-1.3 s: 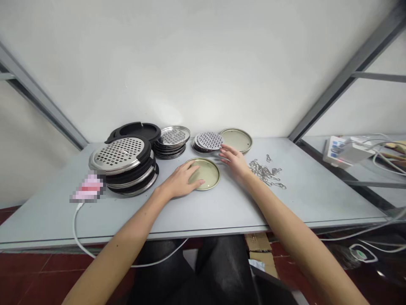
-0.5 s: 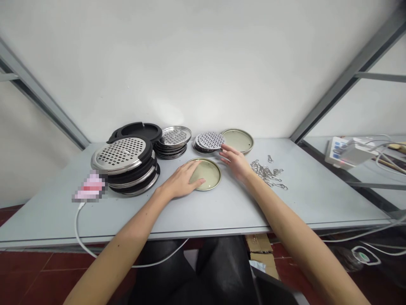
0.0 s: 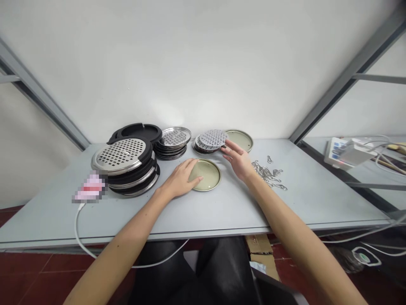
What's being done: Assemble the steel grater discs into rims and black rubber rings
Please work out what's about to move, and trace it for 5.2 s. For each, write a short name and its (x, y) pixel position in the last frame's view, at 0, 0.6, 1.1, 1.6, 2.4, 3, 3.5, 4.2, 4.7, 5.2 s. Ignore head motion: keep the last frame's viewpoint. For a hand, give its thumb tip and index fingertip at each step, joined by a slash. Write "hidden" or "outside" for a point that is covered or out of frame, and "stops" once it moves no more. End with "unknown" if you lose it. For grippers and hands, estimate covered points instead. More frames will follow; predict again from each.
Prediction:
flat perforated steel disc: (213, 138) (210, 152) (205, 165) (205, 171) (199, 178) (202, 180) stops
left hand: (201, 177)/(200, 160) (195, 169)/(195, 158) (187, 163)/(189, 157) (197, 170)/(195, 163) (187, 165)/(190, 167) (191, 168)/(191, 169) (187, 163)/(189, 169) (190, 164)/(191, 172) (191, 164)/(191, 174) (189, 160)/(192, 171)
right hand: (225, 149)/(225, 141) (226, 150)/(229, 148) (217, 157)/(215, 154) (215, 159)/(213, 157) (213, 163)/(209, 162) (216, 160)/(212, 160) (214, 168)/(213, 172) (216, 173)/(211, 168) stops

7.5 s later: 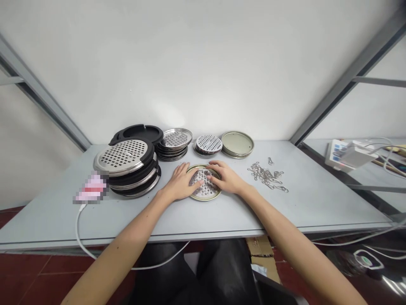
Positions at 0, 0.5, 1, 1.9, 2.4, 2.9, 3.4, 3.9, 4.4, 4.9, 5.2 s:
left hand: (202, 182)/(198, 169) (203, 181)/(199, 169) (203, 181)/(200, 169) (201, 179)/(199, 169) (201, 178)/(199, 170) (201, 178)/(199, 170) (195, 170)/(193, 161) (190, 164)/(193, 160) (204, 204)/(203, 168) (202, 192)/(199, 165) (204, 193)/(201, 167)
right hand: (208, 177)/(205, 168) (206, 179)/(204, 167) (204, 181)/(204, 168) (203, 180)/(203, 171) (204, 180)/(202, 172) (205, 177)/(201, 173) (205, 176)/(202, 171) (208, 172)/(203, 170) (219, 161)/(211, 165) (217, 167)/(212, 166) (217, 168)/(212, 166)

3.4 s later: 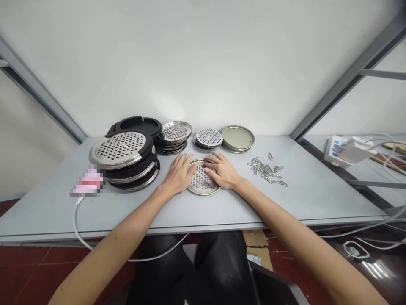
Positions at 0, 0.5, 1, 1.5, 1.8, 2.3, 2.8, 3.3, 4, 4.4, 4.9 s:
olive tin base with blue underside: (204, 177) (203, 176) (206, 176) (205, 172) stops
flat perforated steel disc: (203, 177) (202, 176) (204, 177) (203, 172) stops
left hand: (195, 164)/(192, 155) (189, 157)/(193, 154) (203, 198)/(202, 162) (201, 186)/(198, 159) (203, 187)/(200, 161) (198, 179)/(196, 159) (201, 184)/(197, 159) (196, 177)/(190, 158) unknown
right hand: (204, 170)/(201, 165) (208, 166)/(202, 164) (219, 155)/(211, 159) (216, 161)/(212, 160) (216, 162)/(212, 160) (217, 160)/(212, 160) (218, 160)/(213, 159) (202, 136)/(196, 133) (187, 137)/(187, 140) (187, 135)/(186, 136) (189, 129)/(188, 132)

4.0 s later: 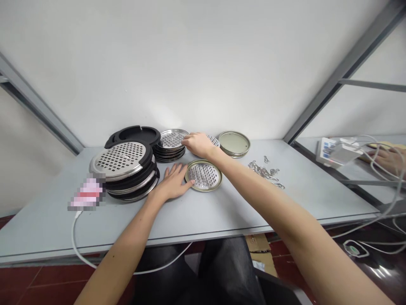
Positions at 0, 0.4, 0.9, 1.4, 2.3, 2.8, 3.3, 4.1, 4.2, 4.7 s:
rimmed perforated steel cover: (173, 139) (174, 138) (175, 136) (188, 128) (199, 152) (202, 156) (204, 165) (203, 169) stops
right hand: (186, 145)/(186, 147) (186, 142)/(185, 143) (188, 137)/(187, 139) (210, 135)/(202, 136) (219, 161)/(219, 145) (217, 168)/(219, 146) (216, 179)/(216, 157) (215, 185)/(215, 162) (214, 186)/(215, 166) (215, 186)/(218, 172)

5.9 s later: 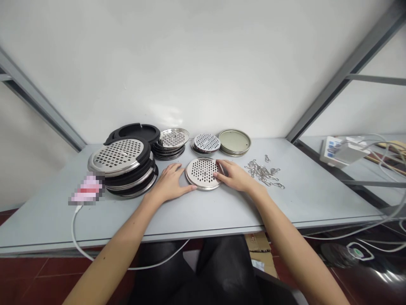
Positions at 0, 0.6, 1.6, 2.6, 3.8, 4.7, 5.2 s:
rimmed perforated steel cover: (204, 171) (205, 172) (205, 172) (206, 167) (204, 160) (200, 159) (203, 164)
left hand: (195, 187)/(187, 169) (197, 189)/(195, 168) (199, 189)/(196, 170) (197, 179)/(196, 166) (189, 170)/(190, 162) (185, 168)/(188, 161) (193, 174)/(196, 164)
right hand: (214, 173)/(214, 164) (215, 174)/(212, 164) (214, 174)/(212, 163) (218, 164)/(212, 163) (219, 165)/(217, 158) (218, 166)/(216, 153) (215, 168)/(211, 163)

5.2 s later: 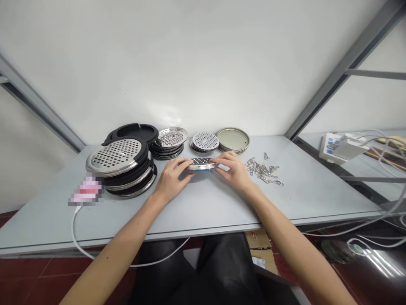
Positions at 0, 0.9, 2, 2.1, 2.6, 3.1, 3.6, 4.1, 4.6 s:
olive tin base with blue underside: (202, 169) (203, 159) (203, 169) (202, 163) (202, 164) hidden hidden hidden hidden
rimmed perforated steel cover: (202, 163) (202, 151) (202, 163) (201, 158) (202, 160) (200, 165) (200, 167) (204, 171) (205, 171)
left hand: (191, 173)/(194, 162) (187, 166)/(184, 155) (191, 171)/(194, 163) (188, 167)/(191, 159) (186, 165)/(188, 157) (195, 178)/(195, 165) (194, 179)/(193, 167) (197, 181)/(199, 174) (200, 184)/(198, 168)
right hand: (213, 167)/(209, 161) (218, 161)/(217, 153) (209, 172)/(207, 157) (211, 169)/(212, 151) (214, 165)/(212, 159) (216, 168)/(210, 163) (222, 174)/(209, 165) (209, 170)/(206, 160) (205, 177)/(205, 161)

